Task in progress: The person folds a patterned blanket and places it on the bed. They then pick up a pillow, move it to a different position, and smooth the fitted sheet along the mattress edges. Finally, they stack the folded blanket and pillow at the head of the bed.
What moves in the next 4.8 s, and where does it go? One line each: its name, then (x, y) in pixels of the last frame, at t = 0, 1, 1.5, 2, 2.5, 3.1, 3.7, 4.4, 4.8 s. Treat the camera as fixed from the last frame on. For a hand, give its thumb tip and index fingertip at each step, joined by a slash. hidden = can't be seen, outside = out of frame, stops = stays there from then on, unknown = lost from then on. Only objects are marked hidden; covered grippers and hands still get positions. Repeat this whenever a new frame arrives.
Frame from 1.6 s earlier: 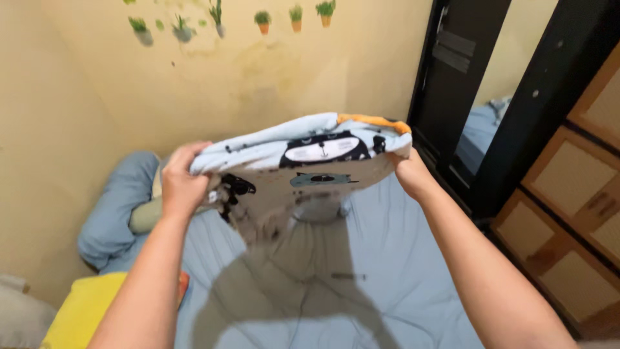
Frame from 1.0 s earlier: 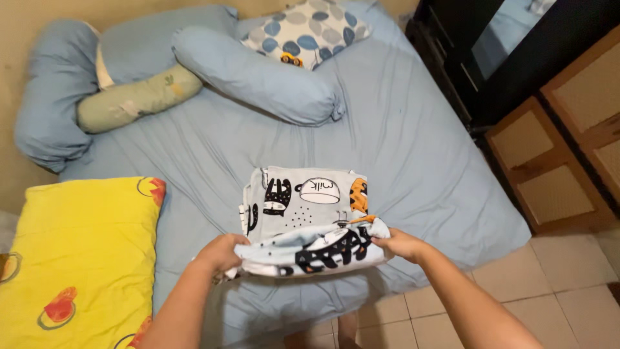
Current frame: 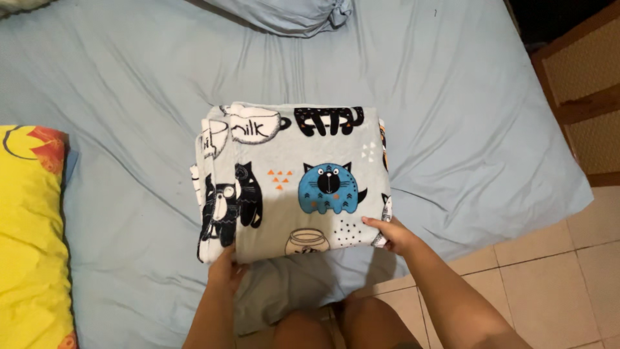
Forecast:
cat-patterned blanket: (294, 182) outside (0, 289) outside stops
left hand: (230, 246)/(232, 251) outside outside outside outside outside outside outside outside
right hand: (363, 218)/(371, 220) outside outside (88, 273)/(81, 262) outside outside outside outside outside

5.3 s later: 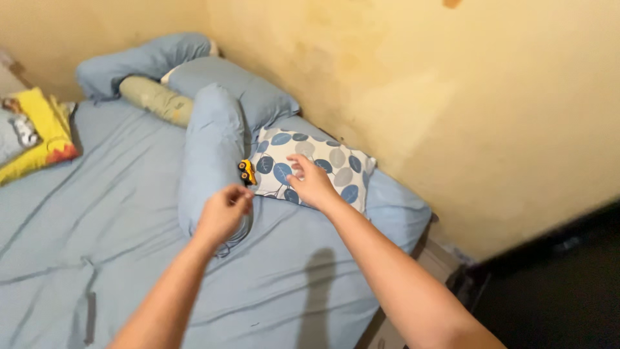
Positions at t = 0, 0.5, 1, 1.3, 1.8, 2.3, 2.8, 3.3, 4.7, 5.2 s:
leaf-patterned pillow: (312, 170) (312, 170) (312, 170) (312, 170) (318, 167) (297, 171) (201, 217) (103, 285) outside outside
yellow toy truck: (247, 173) (247, 173) (247, 173) (243, 163) (246, 170) (196, 194) outside outside outside outside
left hand: (247, 195)/(248, 198) (245, 184)/(243, 182) (247, 180)/(257, 161) (247, 172)/(251, 166) (253, 180)/(248, 171) (208, 204)/(193, 197) outside outside outside outside
right hand: (289, 179)/(289, 160) (308, 195)/(310, 171) (311, 192)/(298, 174) (311, 188)/(302, 180) (316, 190)/(309, 183) (313, 167)/(306, 152) (199, 254)/(187, 232) outside/(15, 348) outside outside

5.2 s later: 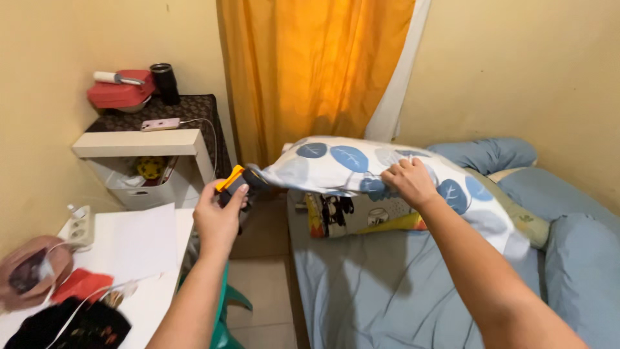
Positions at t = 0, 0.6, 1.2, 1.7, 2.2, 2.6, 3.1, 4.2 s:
leaf-patterned pillow: (392, 184) (360, 184) (360, 184) (360, 184) (360, 184) (360, 184) (360, 184) hidden
yellow toy truck: (232, 184) (193, 163) (162, 195) (147, 180) (147, 180) hidden hidden hidden
left hand: (243, 187)/(232, 180) (195, 156)/(183, 155) (144, 174)/(140, 170) (139, 171)/(140, 168) (248, 151)/(252, 149) (353, 161)/(357, 161) (431, 193)/(435, 194) outside
right hand: (394, 181)/(389, 179) (216, 163)/(214, 152) (164, 180)/(159, 185) (155, 175)/(149, 178) (262, 148)/(257, 149) (382, 169)/(380, 168) (466, 223)/(464, 222) outside

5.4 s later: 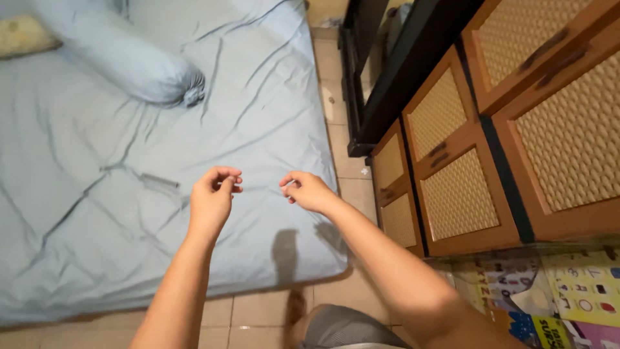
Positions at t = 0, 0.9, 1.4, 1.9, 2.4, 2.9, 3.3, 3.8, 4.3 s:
mattress with blue fitted sheet: (165, 165) (165, 165) (265, 215) (284, 222) (278, 227) (273, 225) (271, 218) (156, 189) (156, 189)
left hand: (230, 179)/(237, 176) (317, 268)/(313, 265) (304, 263)/(311, 259) (310, 265)/(307, 266) (312, 274)/(310, 278) (306, 268)/(307, 271) (311, 256)/(315, 253) (298, 230)/(287, 227) (342, 212)/(340, 200)
right hand: (287, 191)/(283, 188) (362, 225)/(362, 230) (342, 227)/(339, 233) (364, 237)/(362, 233) (354, 250)/(353, 235) (360, 254)/(357, 248) (347, 244)/(340, 247) (342, 199)/(340, 187) (349, 218)/(344, 214)

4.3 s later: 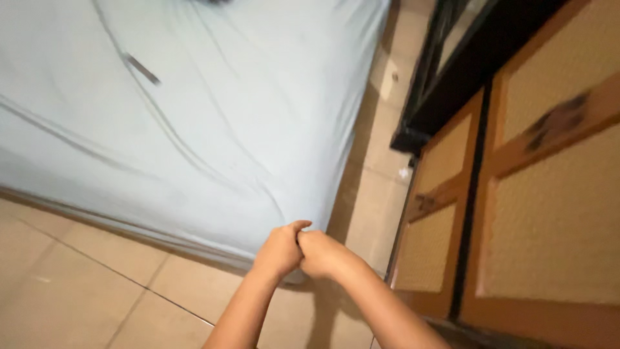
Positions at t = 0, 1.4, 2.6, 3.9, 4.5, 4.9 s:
mattress with blue fitted sheet: (194, 121) (194, 121) (194, 121) outside outside outside
left hand: (297, 241)/(306, 222) outside outside outside outside outside
right hand: (301, 256)/(300, 244) outside outside outside outside outside

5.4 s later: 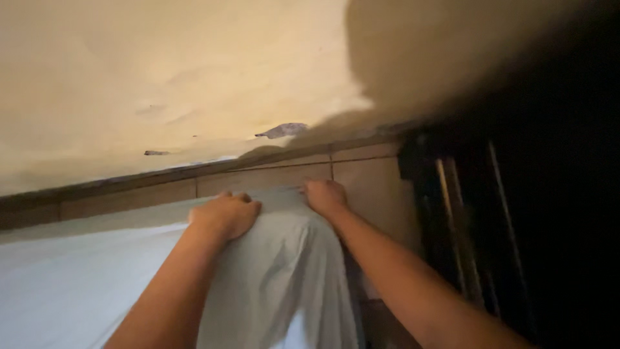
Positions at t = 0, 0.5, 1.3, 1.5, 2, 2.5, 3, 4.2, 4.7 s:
mattress with blue fitted sheet: (194, 276) (225, 251) (126, 254) (66, 283) outside outside stops
left hand: (254, 203)/(246, 199) (278, 200)/(268, 201) (247, 166)/(233, 161) (229, 180)/(221, 173) (170, 198)/(160, 193) outside unknown
right hand: (304, 192)/(308, 190) (305, 185)/(305, 185) (268, 196)/(308, 199) (265, 206)/(300, 218) (221, 221)/(255, 225) outside unknown

